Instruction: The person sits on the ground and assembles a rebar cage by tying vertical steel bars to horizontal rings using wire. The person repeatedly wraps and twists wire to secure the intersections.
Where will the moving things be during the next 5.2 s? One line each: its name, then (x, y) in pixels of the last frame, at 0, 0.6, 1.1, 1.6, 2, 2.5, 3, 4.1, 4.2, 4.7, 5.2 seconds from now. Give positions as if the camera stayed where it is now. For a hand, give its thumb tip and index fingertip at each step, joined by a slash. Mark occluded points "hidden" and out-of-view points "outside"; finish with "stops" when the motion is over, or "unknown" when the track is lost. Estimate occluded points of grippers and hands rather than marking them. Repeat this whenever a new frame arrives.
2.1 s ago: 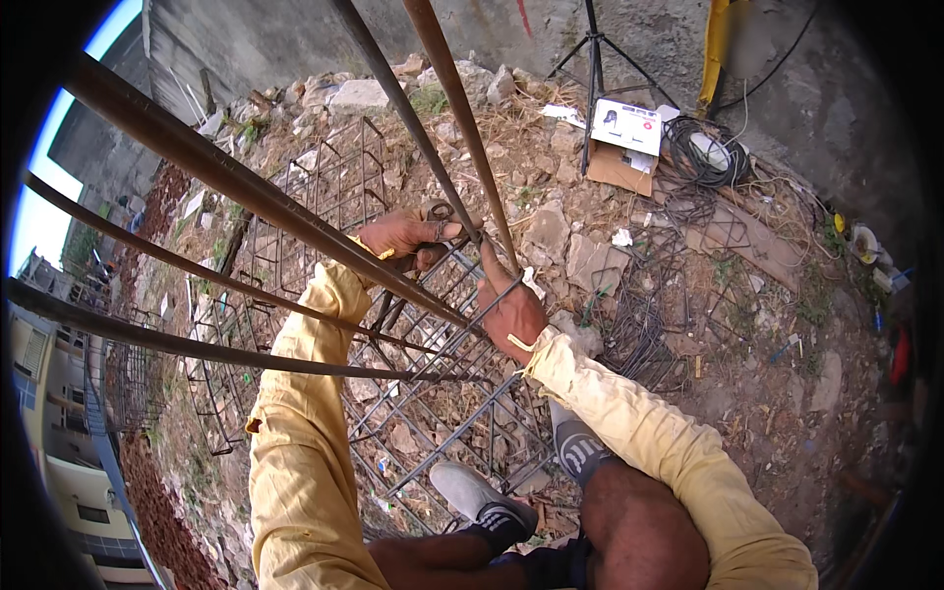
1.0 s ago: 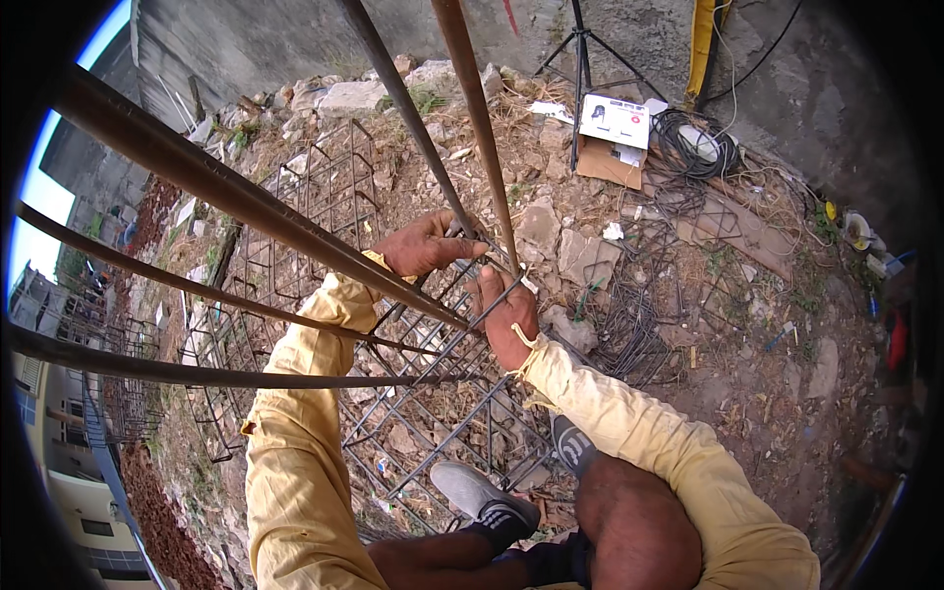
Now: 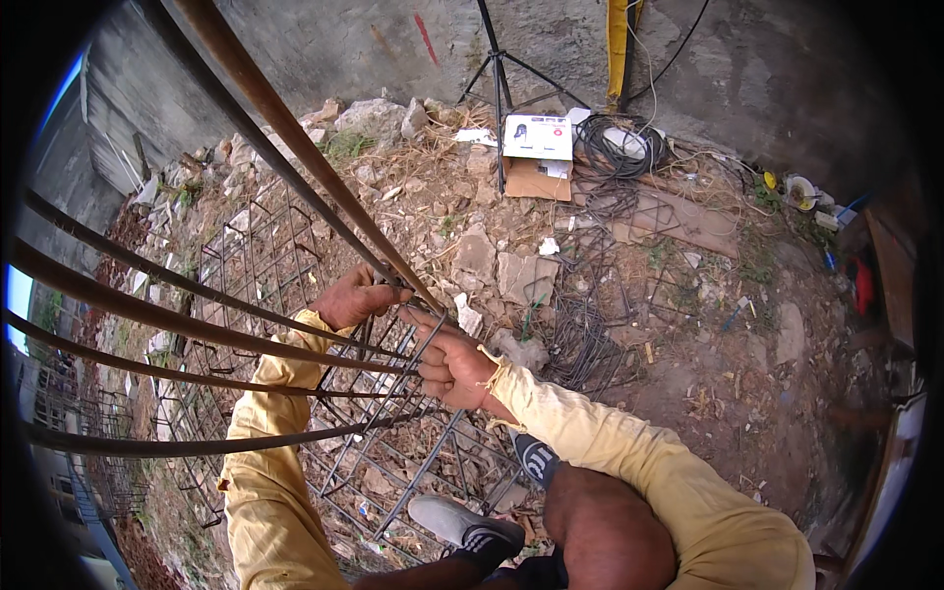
long-handled steel tying pincers: (358, 324) (281, 322) (311, 545) (431, 554) (476, 374) (441, 324) (435, 330) (429, 375) (427, 372) (428, 367) (441, 362)
left hand: (405, 296)/(411, 291) (305, 269)/(302, 268) (208, 478)/(248, 508) (391, 540)/(399, 496) (328, 496)/(301, 435) (367, 487)/(339, 432) (367, 487)/(347, 432) (357, 495)/(346, 447) (357, 496)/(348, 446) (358, 496)/(348, 450) (360, 502)/(352, 454)
right hand: (421, 333)/(401, 316) (459, 375)/(455, 357) (625, 546)/(604, 479) (450, 571)/(432, 550) (481, 400)/(471, 376) (436, 351)/(434, 316) (434, 357)/(435, 322) (415, 346)/(416, 374) (423, 344)/(415, 372) (441, 346)/(409, 368) (431, 353)/(430, 355)

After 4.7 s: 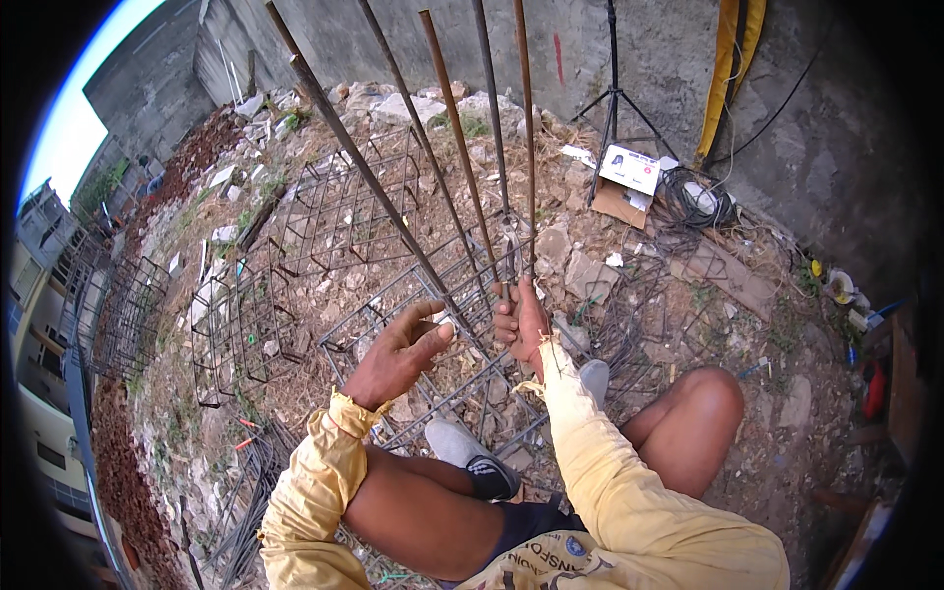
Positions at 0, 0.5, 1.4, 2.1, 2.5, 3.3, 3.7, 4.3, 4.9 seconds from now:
long-handled steel tying pincers: (509, 291) (516, 297) (527, 280) (527, 287) (519, 288) (516, 294) (521, 285) (525, 287) (512, 300)
left hand: (450, 330)/(443, 309) (450, 335)/(444, 314) (452, 354)/(448, 334) (456, 363)/(451, 341) (463, 374)/(462, 352) (470, 378)/(471, 357) (470, 384)/(472, 365) stops
right hand: (526, 277)/(493, 288) (513, 285)/(507, 291) (512, 278)/(530, 298) (513, 288)/(508, 297) (510, 289)/(521, 292) (527, 281)/(511, 304) (509, 291)/(537, 283) (529, 280)/(517, 293) (527, 279)/(502, 301)

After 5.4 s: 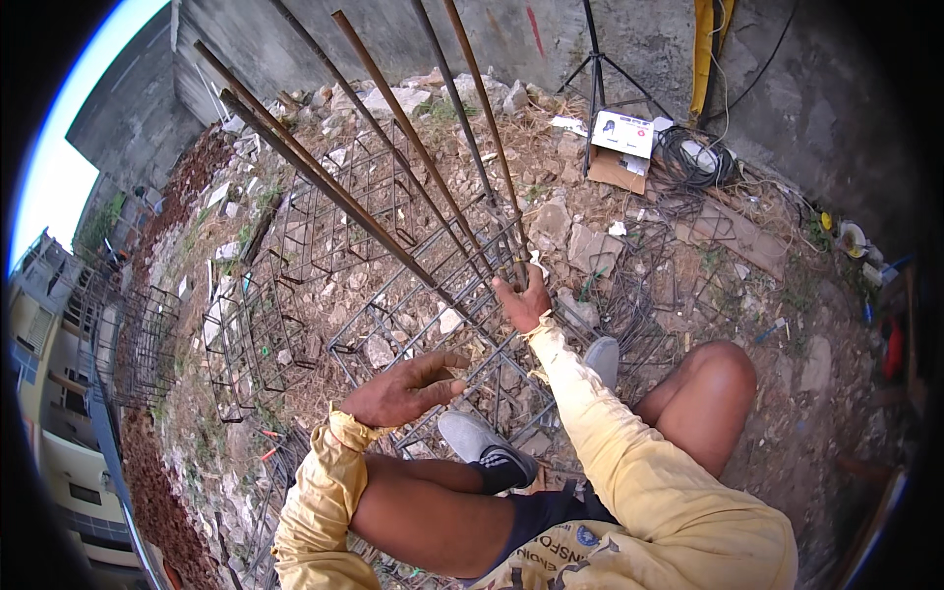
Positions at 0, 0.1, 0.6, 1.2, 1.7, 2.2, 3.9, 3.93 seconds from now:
long-handled steel tying pincers: (518, 277) (518, 275) (524, 271) (523, 264) (514, 282) (519, 279) (522, 357) (521, 366)
left hand: (463, 390)/(467, 367) (462, 390)/(467, 366) (460, 393)/(463, 371) (468, 393)/(471, 370) (473, 391)/(472, 370) (467, 394)/(468, 373) (459, 363)/(454, 343) (453, 349)/(444, 327)
right hand: (497, 282)/(519, 268) (505, 281)/(536, 262) (512, 276)/(524, 261) (518, 262)/(514, 277) (529, 264)/(506, 288) (509, 279)/(531, 267) (507, 370)/(510, 360) (509, 381)/(512, 375)

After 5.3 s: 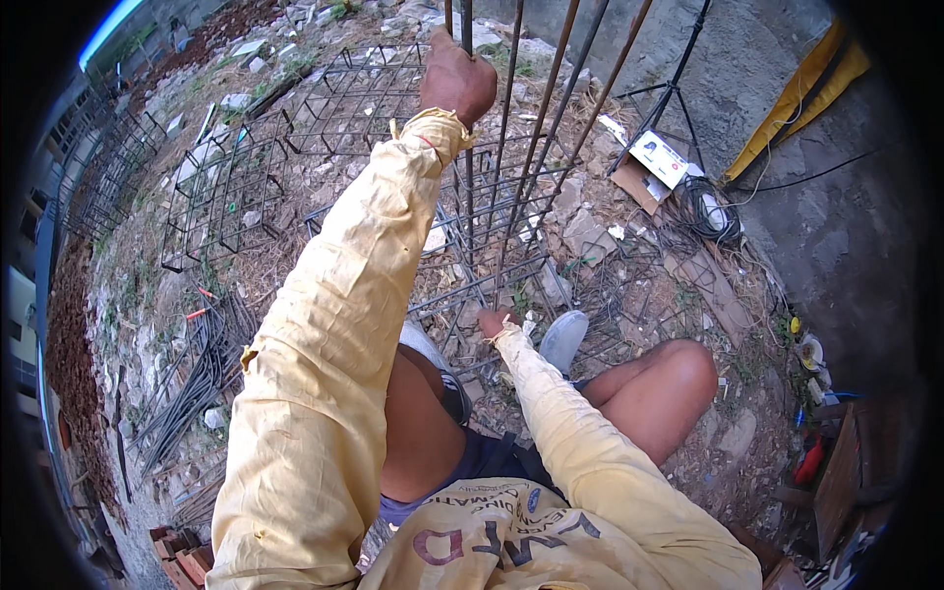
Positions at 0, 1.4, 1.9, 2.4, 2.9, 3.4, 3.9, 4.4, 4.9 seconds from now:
long-handled steel tying pincers: (488, 302) (591, 234) (657, 317) (652, 307) (642, 384) (688, 363) (667, 304) (709, 381) (584, 277)
left hand: (480, 61)/(449, 40) (498, 59)/(468, 34) (452, 61)/(432, 32) (415, 77)/(390, 47) (413, 111)/(403, 95) (432, 114)/(426, 104) (683, 249)/(646, 276) (635, 357)/(660, 381) (664, 367)/(687, 371)
right hand: (484, 316)/(490, 321) (552, 240)/(558, 241) (669, 288)/(667, 292) (648, 291)/(647, 299) (634, 371)/(638, 382) (674, 364)/(680, 377) (684, 323)/(682, 291) (678, 330)/(703, 348) (602, 293)/(593, 314)

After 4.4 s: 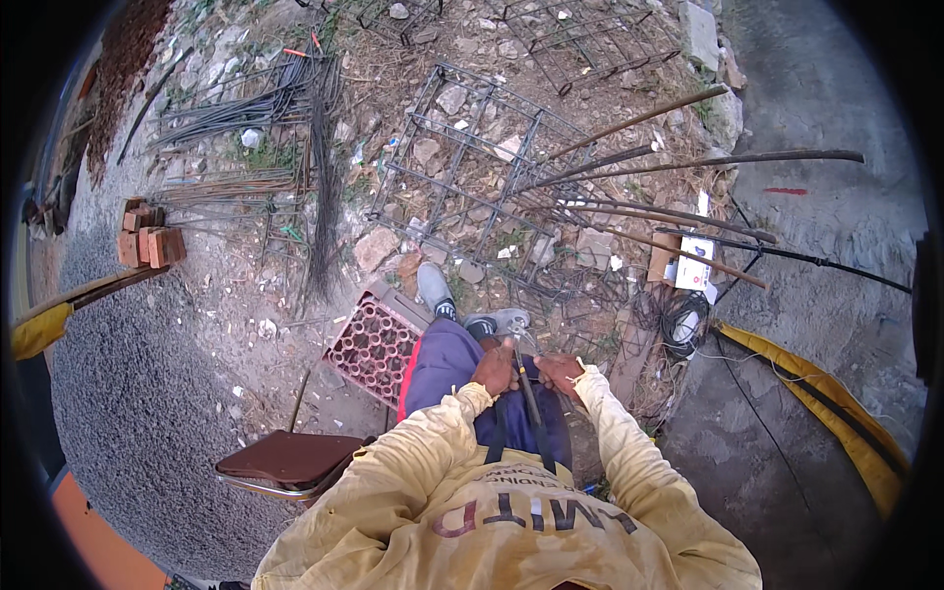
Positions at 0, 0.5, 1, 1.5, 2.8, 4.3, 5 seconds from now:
long-handled steel tying pincers: (527, 386) (523, 288) (563, 350) (589, 337) (560, 384) hidden (694, 263)
left hand: (511, 340)/(514, 360) (520, 358)/(530, 371) (539, 347)/(549, 351) (560, 370)/(571, 371) (520, 375)/(528, 368) (671, 259)/(616, 243) (645, 229)/(630, 226)
right hand: (539, 352)/(541, 372) (518, 305)/(511, 305) (586, 355)/(585, 333) (580, 351)/(578, 337) (556, 391)/(559, 385) (660, 403)/(661, 400) (686, 266)/(685, 264)

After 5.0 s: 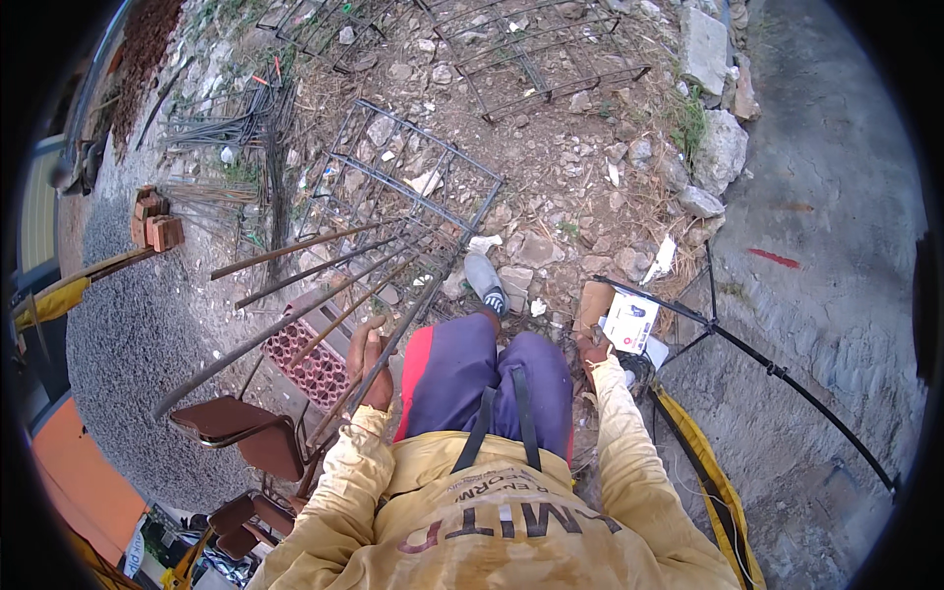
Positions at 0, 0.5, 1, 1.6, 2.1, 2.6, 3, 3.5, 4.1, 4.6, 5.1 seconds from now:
long-handled steel tying pincers: (596, 336) (617, 270) (578, 253) (544, 239) (520, 228) (510, 231) (517, 244) (519, 251) (520, 246) (530, 226) (521, 236)
left hand: (379, 334)/(387, 322) (387, 352)/(382, 344) (525, 323)/(514, 323) (450, 198)/(450, 202) (484, 206)/(484, 209) (483, 207)/(482, 209) (491, 212)/(490, 211) (491, 211)/(488, 208) (493, 210)/(492, 214) stops
right hand: (580, 339)/(586, 335) (589, 280)/(597, 284) (566, 261)/(569, 259) (536, 244)/(542, 246) (515, 230)/(519, 226) (505, 225)/(508, 225) (498, 227)/(500, 226) (501, 229)/(501, 230) (503, 222)/(504, 226) (532, 233)/(523, 223) (517, 238)/(514, 232)

